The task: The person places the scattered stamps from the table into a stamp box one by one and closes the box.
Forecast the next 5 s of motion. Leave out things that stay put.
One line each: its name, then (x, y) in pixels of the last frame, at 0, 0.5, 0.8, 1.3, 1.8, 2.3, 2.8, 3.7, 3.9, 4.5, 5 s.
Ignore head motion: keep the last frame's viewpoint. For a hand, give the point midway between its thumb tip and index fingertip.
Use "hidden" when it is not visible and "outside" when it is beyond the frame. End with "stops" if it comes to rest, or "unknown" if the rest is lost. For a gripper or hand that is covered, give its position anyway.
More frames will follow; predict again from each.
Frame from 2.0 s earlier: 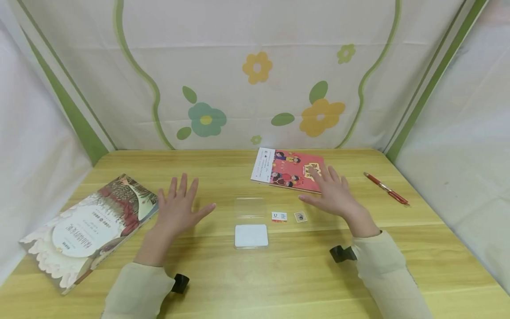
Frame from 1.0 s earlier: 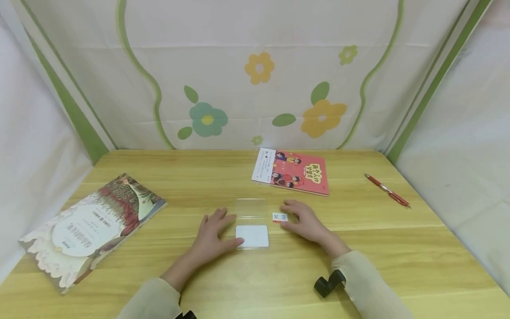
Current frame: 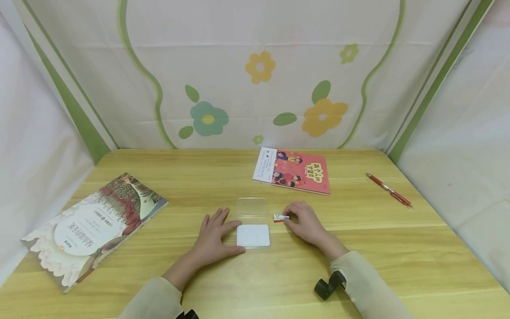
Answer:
white and red stamp: (280, 218) (280, 217) (280, 218) (280, 217) (276, 213) (251, 226) (247, 234) stops
right hand: (283, 220) (281, 220) (281, 221) (281, 219) (278, 212) (254, 224) (249, 232) (252, 225) (265, 216) (305, 214) (303, 218)

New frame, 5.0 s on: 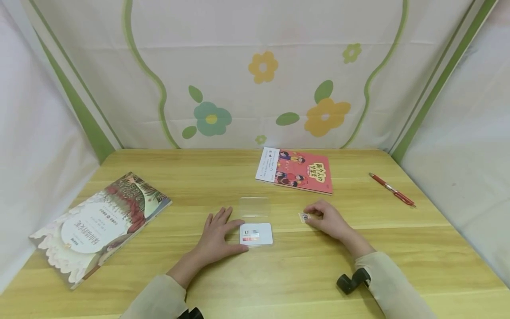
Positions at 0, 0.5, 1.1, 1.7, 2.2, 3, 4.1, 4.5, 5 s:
small cream stamp with dark picture: (305, 217) (304, 218) (305, 217) (305, 216) (286, 214) (265, 231) stops
right hand: (305, 218) (305, 220) (304, 218) (304, 213) (285, 212) (264, 229) stops

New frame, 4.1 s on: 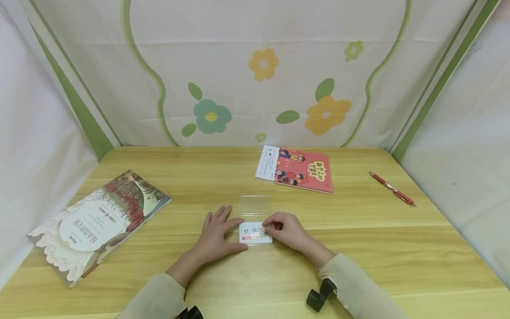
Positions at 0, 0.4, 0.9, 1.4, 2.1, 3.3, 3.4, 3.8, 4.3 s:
clear plastic box lid: (254, 205) (254, 205) (254, 205) (254, 205) (255, 206) (256, 214) (256, 219) (257, 232) (255, 233)
right hand: (264, 230) (264, 231) (265, 231) (268, 224) (270, 203) (269, 214) (270, 219) (270, 233) (269, 236)

